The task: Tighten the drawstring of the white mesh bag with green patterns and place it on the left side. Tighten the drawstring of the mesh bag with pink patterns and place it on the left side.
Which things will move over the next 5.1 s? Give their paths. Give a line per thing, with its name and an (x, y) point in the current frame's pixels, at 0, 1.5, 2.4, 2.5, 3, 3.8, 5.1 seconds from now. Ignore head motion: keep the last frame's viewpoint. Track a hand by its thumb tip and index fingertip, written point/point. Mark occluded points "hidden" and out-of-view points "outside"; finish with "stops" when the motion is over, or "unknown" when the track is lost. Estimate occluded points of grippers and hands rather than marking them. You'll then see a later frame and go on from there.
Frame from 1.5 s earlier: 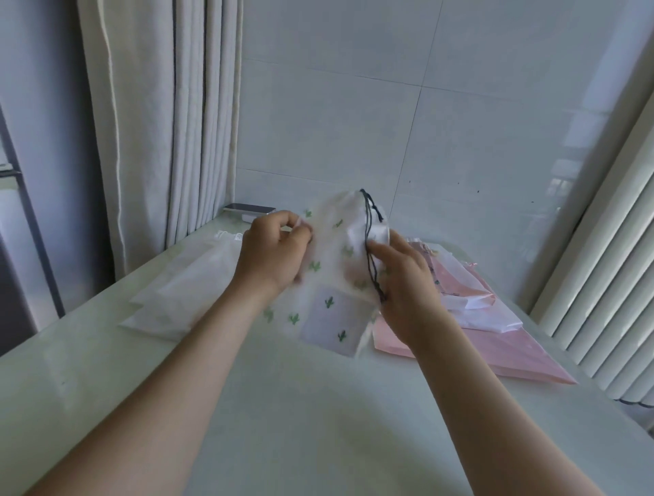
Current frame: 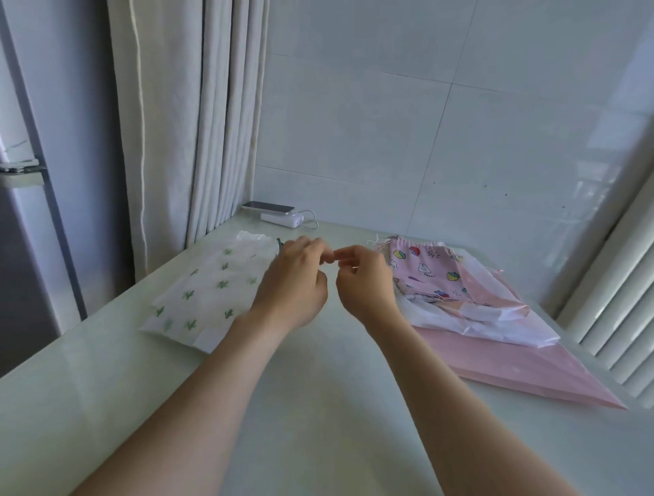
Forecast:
pink drawstring pouch with strawberry print: (427, 272) (429, 265) (396, 278) (398, 281) (385, 288) (363, 282) (385, 292)
left hand: (309, 271)/(329, 258) (380, 301)/(345, 250) (351, 274)/(363, 246) (359, 268)/(373, 255) (374, 260)/(385, 254) (321, 278)/(339, 261) (360, 292)/(348, 282)
right hand: (354, 273)/(335, 256) (480, 259)/(469, 259) (404, 283)/(430, 244) (393, 291)/(419, 245) (357, 310)/(364, 306) (361, 289)/(388, 274) (416, 266)/(404, 288)

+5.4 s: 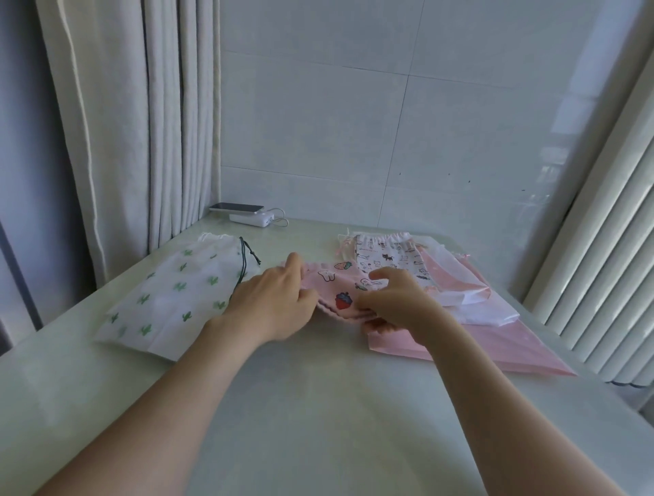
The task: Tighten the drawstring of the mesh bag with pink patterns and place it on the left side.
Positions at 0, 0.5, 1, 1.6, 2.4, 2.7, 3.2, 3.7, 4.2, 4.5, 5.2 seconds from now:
pink drawstring pouch with strawberry print: (340, 289) (326, 284) (320, 272) (321, 278) (323, 281) (325, 284) (322, 286) (324, 288) (328, 288) (331, 291) (334, 303)
left hand: (303, 285)/(298, 281) (279, 262)/(280, 262) (261, 250)/(266, 251) (257, 250)/(263, 254) (286, 257)/(271, 274) (294, 262)/(277, 285) (276, 252)/(264, 274) (280, 269)/(285, 274) (292, 259)/(304, 257) (308, 276)/(323, 256) (323, 303)/(328, 255)
right hand: (361, 305)/(368, 282) (353, 275)/(360, 282) (383, 271)/(370, 279) (398, 271)/(395, 257) (368, 276)/(369, 282) (359, 273)/(372, 293) (375, 268)/(395, 293) (368, 296)/(374, 293) (369, 283)/(364, 283) (356, 288)/(354, 279) (356, 299)/(348, 298)

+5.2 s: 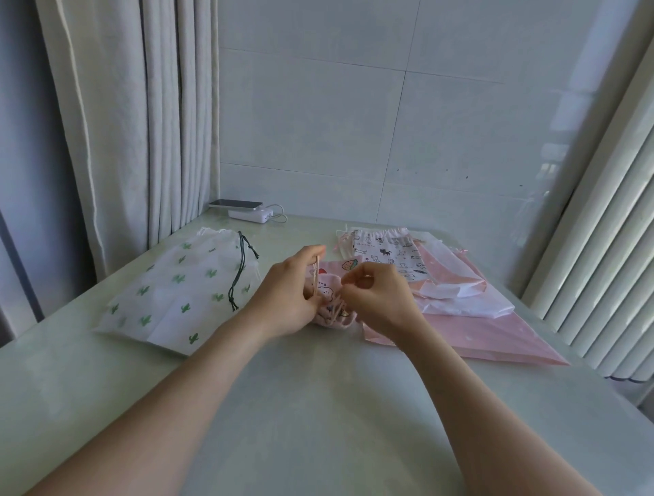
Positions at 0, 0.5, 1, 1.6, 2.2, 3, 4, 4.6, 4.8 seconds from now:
pink drawstring pouch with strawberry print: (330, 295) (331, 301) (327, 298) (328, 295) (328, 307) (321, 301) (324, 279) stops
left hand: (319, 295)/(324, 248) (325, 304)/(343, 234) (335, 289)/(340, 304) (312, 275)/(321, 275) (351, 289)/(357, 299) (328, 287)/(334, 295) (339, 284)/(339, 267) (320, 258)/(321, 298) (323, 260)/(334, 291)
right hand: (351, 291)/(344, 289) (331, 282)/(329, 296) (361, 280)/(344, 271) (383, 267)/(372, 261) (358, 260)/(350, 238) (328, 294)/(327, 282) (347, 267)/(334, 279) (338, 265)/(332, 281) (338, 269)/(330, 284)

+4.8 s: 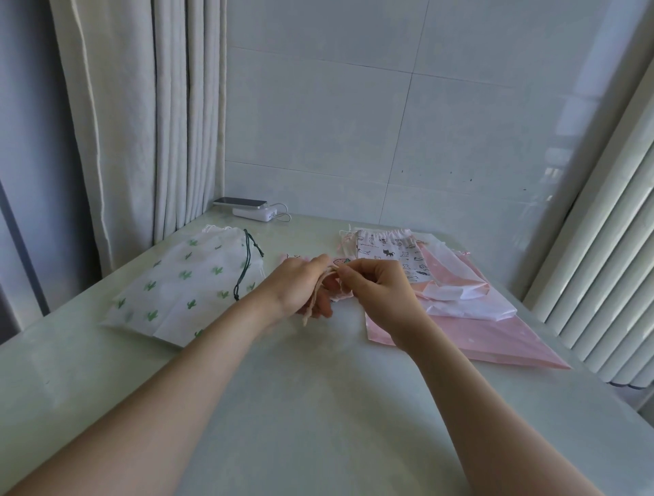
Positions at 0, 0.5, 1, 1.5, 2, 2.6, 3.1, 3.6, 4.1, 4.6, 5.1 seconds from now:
pink drawstring pouch with strawberry print: (329, 279) (327, 278) (326, 276) (327, 278) (327, 283) (333, 283) (332, 287) (334, 295) stops
left hand: (329, 259)/(338, 291) (317, 280)/(324, 294) (327, 282)/(322, 298) (313, 270)/(311, 277) (315, 274)/(315, 279) (324, 261)/(324, 281) (319, 270)/(328, 281) (334, 266)/(333, 293) (341, 286)/(342, 286) (333, 289)/(334, 292) (335, 287)/(340, 292)
right hand: (343, 269)/(335, 284) (364, 274)/(349, 273) (350, 280)/(342, 283) (351, 277)/(352, 282) (341, 275)/(356, 285) (340, 285)/(331, 288) (342, 275)/(329, 275) (336, 275)/(335, 281) (350, 276)/(349, 283) (361, 282)/(343, 274) (367, 258)/(361, 229)

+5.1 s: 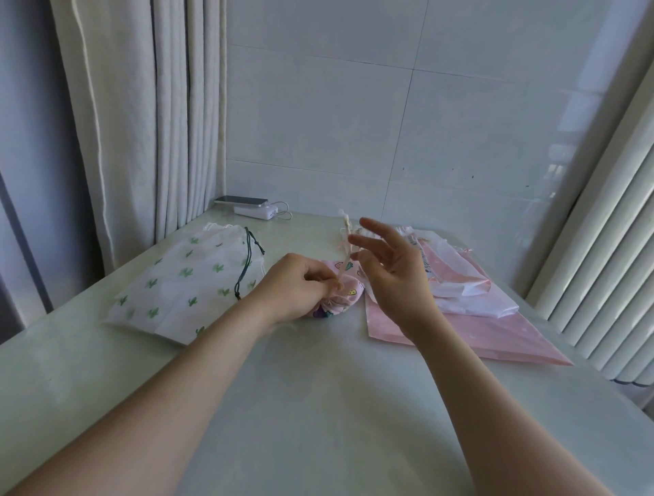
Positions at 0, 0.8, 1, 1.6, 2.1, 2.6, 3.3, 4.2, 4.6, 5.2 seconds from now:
left hand: (335, 284)/(340, 289) (342, 288)/(344, 284) (350, 284)/(346, 277) (333, 277)/(325, 267) (328, 272)/(331, 269) (336, 273)/(334, 267) (331, 274)/(319, 278) (329, 259)/(314, 284) (316, 252)/(305, 276) (329, 261)/(326, 268)
right hand: (367, 255)/(361, 226) (344, 284)/(332, 277) (352, 279)/(333, 275) (341, 279)/(338, 284) (339, 280)/(335, 285) (344, 275)/(342, 288) (337, 276)/(331, 285) (344, 269)/(338, 274) stops

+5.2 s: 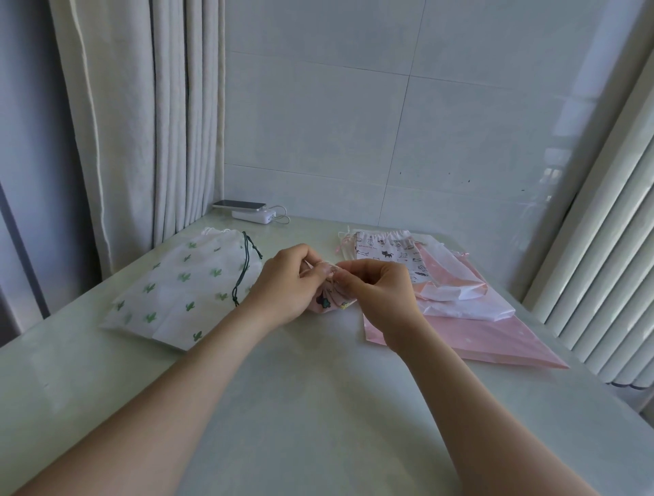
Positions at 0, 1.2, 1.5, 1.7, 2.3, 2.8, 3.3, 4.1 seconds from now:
pink drawstring pouch with strawberry print: (329, 289) (331, 285) (332, 273) (343, 273) (297, 293) (187, 288) (184, 308) (191, 298)
left hand: (327, 265)/(324, 272) (304, 262)/(306, 267) (310, 268)/(309, 248) (318, 262)/(320, 262) (276, 233)/(272, 240) (219, 222)/(207, 211) (228, 279)/(212, 247) (319, 287)/(330, 284)
right hand: (339, 275)/(337, 274) (367, 269)/(358, 273) (375, 247)/(370, 250) (397, 226)/(386, 227) (337, 242)/(330, 229) (263, 245)/(248, 217) (249, 265)/(243, 247) (373, 283)/(359, 268)

